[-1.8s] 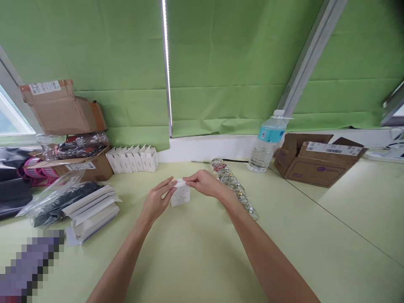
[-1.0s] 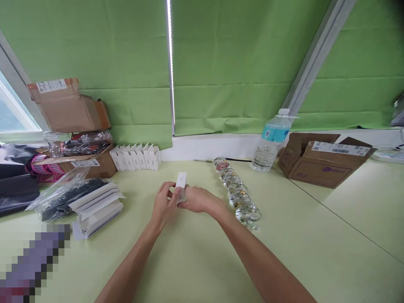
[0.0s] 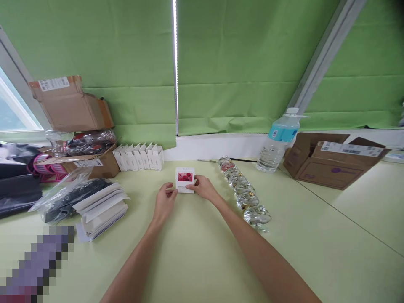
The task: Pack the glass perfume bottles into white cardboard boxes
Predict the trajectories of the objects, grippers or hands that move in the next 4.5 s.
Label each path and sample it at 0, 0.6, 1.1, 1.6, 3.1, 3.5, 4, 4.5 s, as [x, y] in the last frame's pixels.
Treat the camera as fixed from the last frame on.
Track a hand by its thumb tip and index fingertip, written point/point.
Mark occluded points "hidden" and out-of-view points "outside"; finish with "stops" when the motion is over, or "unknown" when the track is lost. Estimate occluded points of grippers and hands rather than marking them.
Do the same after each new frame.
white box with red picture: [185, 181] [179, 162] [179, 156] stops
white box with green picture: [159, 158] [159, 158] [159, 158] [161, 158] [189, 185] stops
white cardboard liner: [104, 213] [104, 213] [104, 213] [104, 213] [104, 213] [104, 213] [110, 207] [153, 210]
left hand: [177, 190]/[175, 184] [176, 187]/[177, 189] [174, 186]/[177, 187] [171, 184]/[173, 184] [167, 186]/[167, 185] [144, 198]/[144, 196] [108, 222]/[106, 207] [135, 216]/[139, 202]
right hand: [187, 186]/[191, 183] [181, 166]/[185, 163] [181, 161]/[186, 163] [160, 161]/[163, 152] [177, 227]/[177, 231] [178, 233]/[174, 236] [177, 233]/[174, 236] [176, 231]/[172, 218]

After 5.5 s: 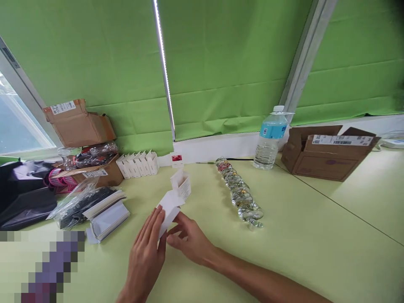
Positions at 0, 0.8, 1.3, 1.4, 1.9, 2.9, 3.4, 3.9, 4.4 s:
white box with green picture: [182, 186] [182, 186] [182, 186] [182, 186] [188, 196] [198, 206] stops
white cardboard liner: [168, 211] [174, 203] [195, 171] [204, 164] [202, 166] [193, 181] [200, 179] [197, 178] [194, 178]
left hand: [164, 233]/[166, 213] [180, 221]/[161, 193] [187, 190]/[168, 170] [183, 187]/[171, 173] [185, 195]/[182, 187] [194, 204]/[190, 187] [186, 192]/[187, 197] [183, 190]/[186, 190] [186, 192]/[186, 185]
right hand: [168, 237]/[165, 212] [179, 210]/[176, 208] [199, 175]/[198, 177] [206, 167]/[205, 170] [204, 172]/[203, 172] [197, 187]/[196, 184] [202, 183]/[203, 182] [200, 184]/[207, 186] [198, 184]/[203, 186]

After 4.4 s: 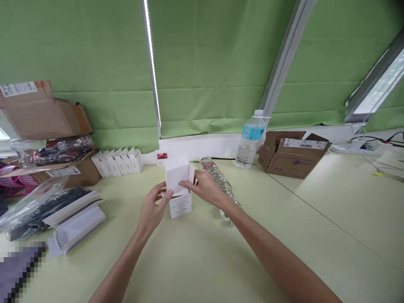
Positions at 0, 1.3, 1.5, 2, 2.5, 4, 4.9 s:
white box with green picture: [180, 205] [181, 204] [182, 204] [182, 204] [182, 204] [176, 194] [176, 192]
white cardboard liner: [179, 177] [179, 177] [180, 179] [180, 182] [180, 188] hidden hidden
left hand: [170, 192]/[170, 184] [173, 195]/[173, 187] [173, 194]/[173, 186] [174, 196]/[174, 186] [175, 198]/[173, 187] [174, 205]/[174, 196] [179, 206]/[179, 203]
right hand: [182, 183]/[188, 185] [186, 188]/[188, 185] [186, 186]/[187, 184] [187, 180]/[185, 174] [190, 185]/[190, 189] [203, 181]/[199, 183] [250, 223]/[243, 219]

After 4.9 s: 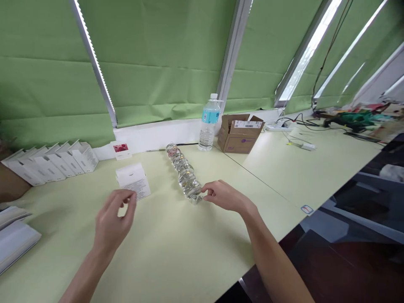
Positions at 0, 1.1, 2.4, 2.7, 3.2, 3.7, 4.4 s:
silver perfume cap: [198, 199] [198, 199] [198, 199] [198, 199] [198, 199] [198, 199] [198, 178]
left hand: [136, 199]/[136, 196] [168, 215]/[171, 218] stops
right hand: [207, 198]/[202, 196] [198, 178]/[192, 178] [195, 182]/[194, 185] [195, 182]/[193, 185] [196, 183]/[192, 183] [201, 182]/[205, 190] [201, 182]/[198, 179]

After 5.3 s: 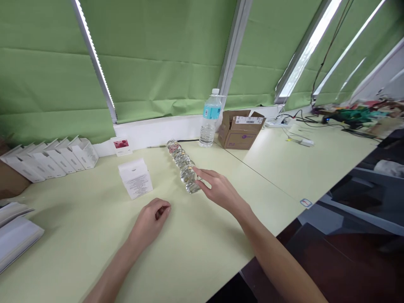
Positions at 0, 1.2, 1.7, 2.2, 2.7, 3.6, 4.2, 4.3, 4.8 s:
white box with green picture: [136, 180] [136, 180] [136, 180] [138, 185] stops
round glass perfume bottle: [193, 186] [195, 185] [187, 193] [158, 173] [125, 170] [133, 173] hidden hidden hidden
silver perfume cap: [198, 177] hidden hidden [178, 164] [140, 159] [140, 167] hidden hidden hidden
left hand: [169, 210]/[172, 212] [169, 210]/[172, 212] [126, 185]/[118, 174] [127, 187]/[132, 181] [127, 188]/[133, 183] [132, 190]/[127, 179] [131, 189]/[129, 180] [131, 189]/[129, 180] [132, 190]/[120, 175]
right hand: [200, 183]/[191, 169] [194, 188]/[200, 184] [191, 194]/[203, 195] [165, 176]/[168, 168] [131, 173]/[140, 170] [136, 176]/[143, 176] [136, 175]/[137, 180] [137, 175]/[141, 183] [137, 180]/[138, 182]

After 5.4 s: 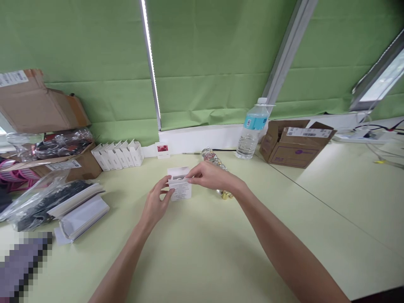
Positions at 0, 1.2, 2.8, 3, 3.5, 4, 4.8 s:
white box with green picture: [181, 189] [181, 189] [182, 189] [180, 190] [178, 185] [176, 184] [177, 158]
left hand: [173, 190]/[172, 178] [174, 191]/[173, 181] [173, 188]/[176, 181] [172, 189]/[175, 181] [169, 185]/[174, 184] [173, 190]/[167, 178] [168, 187]/[170, 188]
right hand: [190, 182]/[187, 186] [188, 179]/[185, 180] [187, 181]/[192, 187] [187, 188]/[191, 191] [175, 199]/[182, 175] [180, 192]/[180, 181] [181, 162]/[182, 157]

